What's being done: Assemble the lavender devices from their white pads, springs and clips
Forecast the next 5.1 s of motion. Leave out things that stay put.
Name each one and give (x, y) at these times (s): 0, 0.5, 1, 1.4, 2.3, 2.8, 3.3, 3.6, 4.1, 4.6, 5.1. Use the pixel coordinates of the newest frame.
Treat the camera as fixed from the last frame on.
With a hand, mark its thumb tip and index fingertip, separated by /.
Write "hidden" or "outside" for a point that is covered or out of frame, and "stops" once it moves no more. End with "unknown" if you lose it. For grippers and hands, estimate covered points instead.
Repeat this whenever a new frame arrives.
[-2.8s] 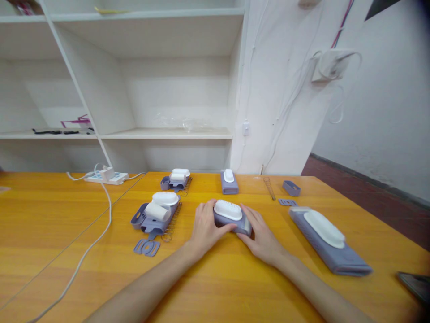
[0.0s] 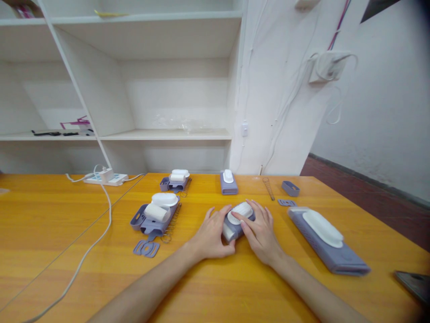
lavender device body with white pad: (239, 220) (238, 219) (234, 211) (233, 208) (230, 208) (219, 203) stops
flat lavender clip plate: (286, 203) (286, 203) (286, 203) (286, 203) (286, 202) (268, 210) (240, 225) (233, 231) (232, 229) (233, 227) (228, 222)
metal coil spring: (269, 188) (269, 188) (269, 188) (269, 188) (269, 188) (269, 188) (269, 188) (269, 188) (266, 193) (250, 207) (253, 199)
left hand: (232, 244)/(233, 209) (230, 240)/(232, 208) (222, 225)/(225, 203) (215, 221)/(220, 203) (226, 225)/(229, 210) (223, 222)/(223, 206) (240, 245)/(244, 230) (238, 242)/(240, 231) (234, 236)/(238, 231) (231, 232)/(234, 228) (223, 226)/(230, 219)
right hand: (245, 223)/(234, 213) (264, 207)/(265, 201) (264, 207)/(265, 201) (263, 207)/(262, 202) (257, 205)/(265, 197) (241, 218)/(237, 208) (247, 210)/(246, 198) (261, 202)/(264, 195) (264, 209)/(258, 197) (259, 208)/(255, 206) (252, 211)/(250, 197)

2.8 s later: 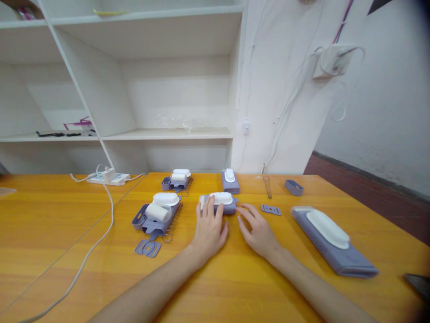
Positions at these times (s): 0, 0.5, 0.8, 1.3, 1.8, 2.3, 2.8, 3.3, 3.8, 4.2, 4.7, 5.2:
flat lavender clip plate: (271, 210) (242, 225) (234, 231) (234, 229) (234, 227) (230, 222) (228, 211) (231, 220) (225, 213) (219, 215) (222, 214) (223, 215)
metal coil spring: (267, 187) (267, 187) (267, 187) (268, 193) (252, 207) (255, 198) (255, 196) (257, 202) (252, 212) (252, 215) (252, 216) (252, 220)
left hand: (225, 222)/(225, 205) (242, 245)/(246, 230) (240, 242)/(242, 231) (236, 236)/(239, 231) (233, 232)/(236, 228) (224, 226)/(232, 219) (225, 220)/(229, 208) (226, 220)/(232, 210) (225, 224)/(228, 205) (225, 221)/(221, 199) (227, 220)/(222, 201) (227, 222)/(227, 205)
right hand: (243, 217)/(239, 208) (249, 209)/(248, 197) (263, 201)/(266, 194) (267, 208)/(260, 196) (261, 207)/(257, 205) (254, 211)/(252, 196) (254, 209)/(251, 199) (249, 204)/(252, 202) (237, 213)/(242, 211) (239, 212)/(242, 211) (238, 213)/(238, 211) (236, 220)/(236, 214)

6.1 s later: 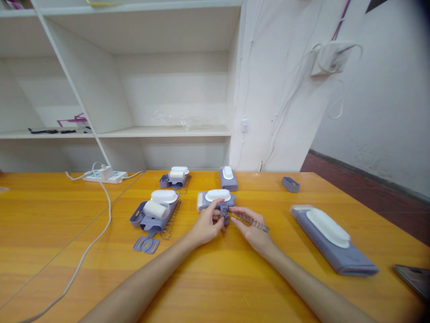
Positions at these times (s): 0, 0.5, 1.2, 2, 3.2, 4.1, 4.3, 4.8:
metal coil spring: (250, 221) (249, 219) (249, 219) (247, 221) (236, 211) stops
right hand: (233, 219)/(231, 212) (232, 216)/(232, 211) (233, 216)/(232, 212) (231, 219)/(229, 211) (230, 218)/(231, 208) (231, 218)/(233, 222) stops

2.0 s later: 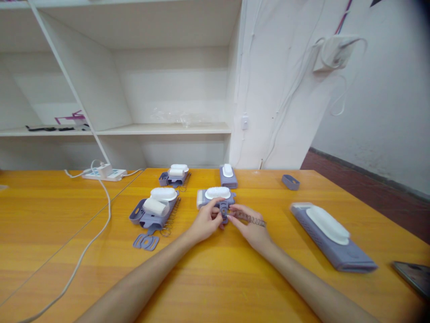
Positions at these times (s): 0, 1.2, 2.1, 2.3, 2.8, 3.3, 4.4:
metal coil spring: (247, 218) (236, 209) (233, 213) (235, 214) (235, 211) (235, 213) (223, 200)
right hand: (231, 216)/(229, 208) (230, 216)/(231, 206) (231, 215)/(232, 219) (231, 216)/(232, 220) (231, 215)/(233, 219) (230, 214)/(232, 218) (238, 208)/(236, 201)

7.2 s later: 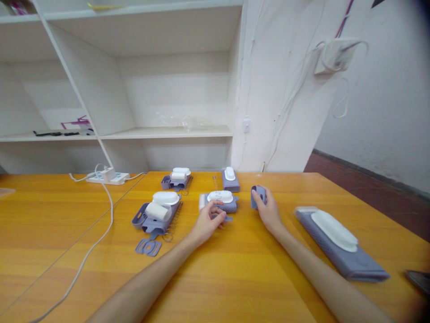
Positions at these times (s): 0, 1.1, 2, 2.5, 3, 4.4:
flat lavender clip plate: (226, 218) hidden hidden hidden (273, 193) (266, 203)
metal coil spring: (217, 188) hidden hidden hidden (257, 201) (251, 207)
lavender oval end cap: (259, 196) (249, 202) (233, 224) (234, 224) (232, 222) (227, 216)
left hand: (228, 214)/(224, 206) (228, 222)/(229, 208) (227, 220)/(231, 206) (231, 224)/(228, 204) (242, 240)/(232, 211) (226, 225)/(227, 201)
right hand: (255, 192)/(257, 187) (254, 194)/(252, 187) (239, 208)/(240, 195) (241, 207)/(239, 201) (241, 199)/(242, 206) (231, 207)/(234, 215)

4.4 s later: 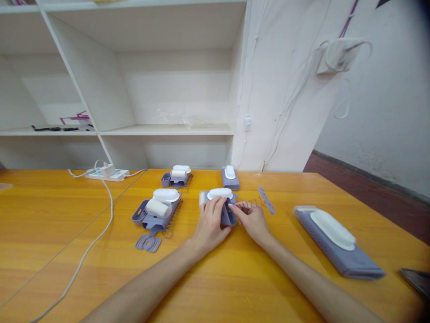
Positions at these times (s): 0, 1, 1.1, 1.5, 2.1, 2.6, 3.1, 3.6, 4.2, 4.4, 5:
flat lavender clip plate: (267, 201) (264, 215) (265, 214) (228, 169) (254, 162) (225, 176) (238, 184) (237, 191) (242, 196) (236, 190) (235, 189)
metal coil spring: (252, 205) (249, 215) (249, 213) (225, 187) (259, 179) (250, 185) (253, 187) (251, 195) (253, 195) (248, 191) (250, 189)
lavender oval end cap: (228, 214) (227, 217) (227, 216) (222, 210) (262, 195) (275, 197) (271, 196) (268, 196) (268, 196) (265, 197) (269, 192)
left hand: (226, 223)/(228, 199) (229, 227)/(230, 203) (229, 225)/(229, 201) (230, 218)/(217, 200) (225, 213)/(220, 201) (219, 210)/(206, 192) (218, 207)/(204, 189) (220, 209)/(208, 188) stops
right hand: (232, 205)/(234, 213) (229, 212)/(231, 218) (230, 212)/(230, 214) (225, 219)/(225, 206) (267, 191)/(265, 192) (277, 189)/(273, 195) (274, 188)/(270, 194) (270, 187)/(268, 195) (271, 187)/(267, 195) (268, 188)/(264, 194) (274, 183)/(264, 188)

